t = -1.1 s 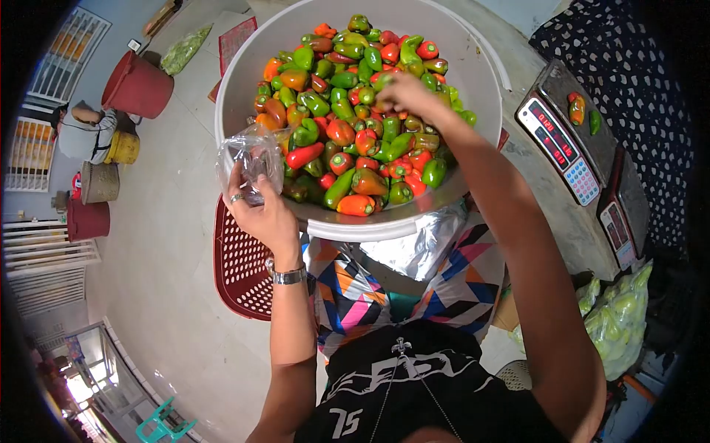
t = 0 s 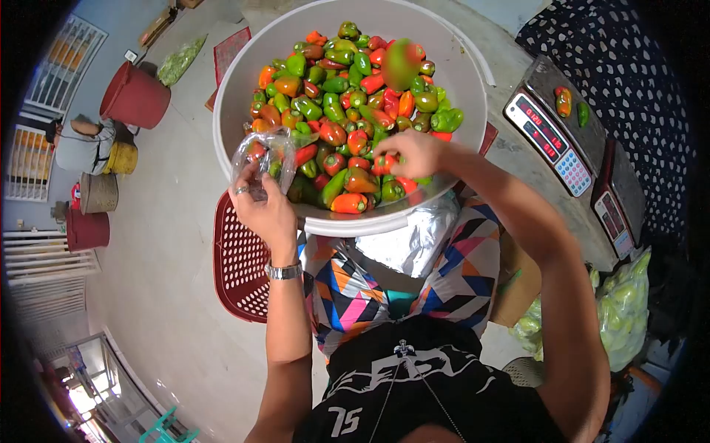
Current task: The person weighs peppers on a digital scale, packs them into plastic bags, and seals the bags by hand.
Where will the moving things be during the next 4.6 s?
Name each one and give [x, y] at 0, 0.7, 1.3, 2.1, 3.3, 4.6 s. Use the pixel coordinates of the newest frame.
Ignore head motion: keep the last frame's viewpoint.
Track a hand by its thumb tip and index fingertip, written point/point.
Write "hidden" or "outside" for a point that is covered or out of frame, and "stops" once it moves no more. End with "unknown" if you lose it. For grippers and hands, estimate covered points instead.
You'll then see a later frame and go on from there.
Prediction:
round red pepper: [385, 164] [589, 116] [573, 111] [561, 92] stops
right hand: [393, 170]/[384, 160] [581, 125]/[582, 105] [572, 121]/[575, 98] [589, 111]/[593, 87] [612, 98]/[615, 98] [403, 75]/[399, 79]

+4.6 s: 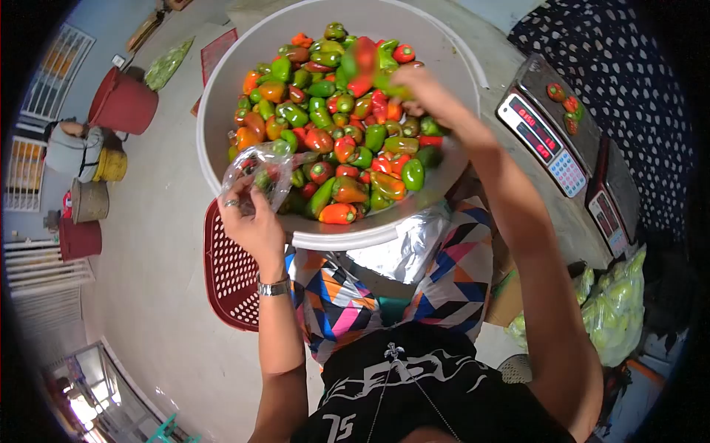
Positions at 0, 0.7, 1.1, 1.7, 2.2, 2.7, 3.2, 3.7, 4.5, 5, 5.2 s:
clear plastic bag: [259, 175] [262, 173] [260, 174] [260, 173] [257, 175] [257, 174] [258, 173] [261, 175] [267, 180] [262, 201] [265, 200]
left hand: [254, 188]/[250, 180] [255, 188]/[251, 179] [253, 186]/[249, 179] [255, 186]/[250, 177] [254, 186]/[250, 179] [252, 187]/[248, 180] [252, 188]/[249, 180] [253, 186]/[249, 178] [258, 191]/[252, 186] [255, 207]/[242, 202] [256, 208]/[242, 200]
right hand: [391, 78]/[387, 83] [554, 118]/[563, 110] [437, 253]/[442, 255] [441, 220]/[438, 233] [610, 325]/[587, 302] [577, 279]/[536, 284] [596, 302]/[561, 290] [588, 258]/[566, 263] [473, 181]/[469, 189] [467, 195]/[463, 202] [467, 197]/[463, 204]

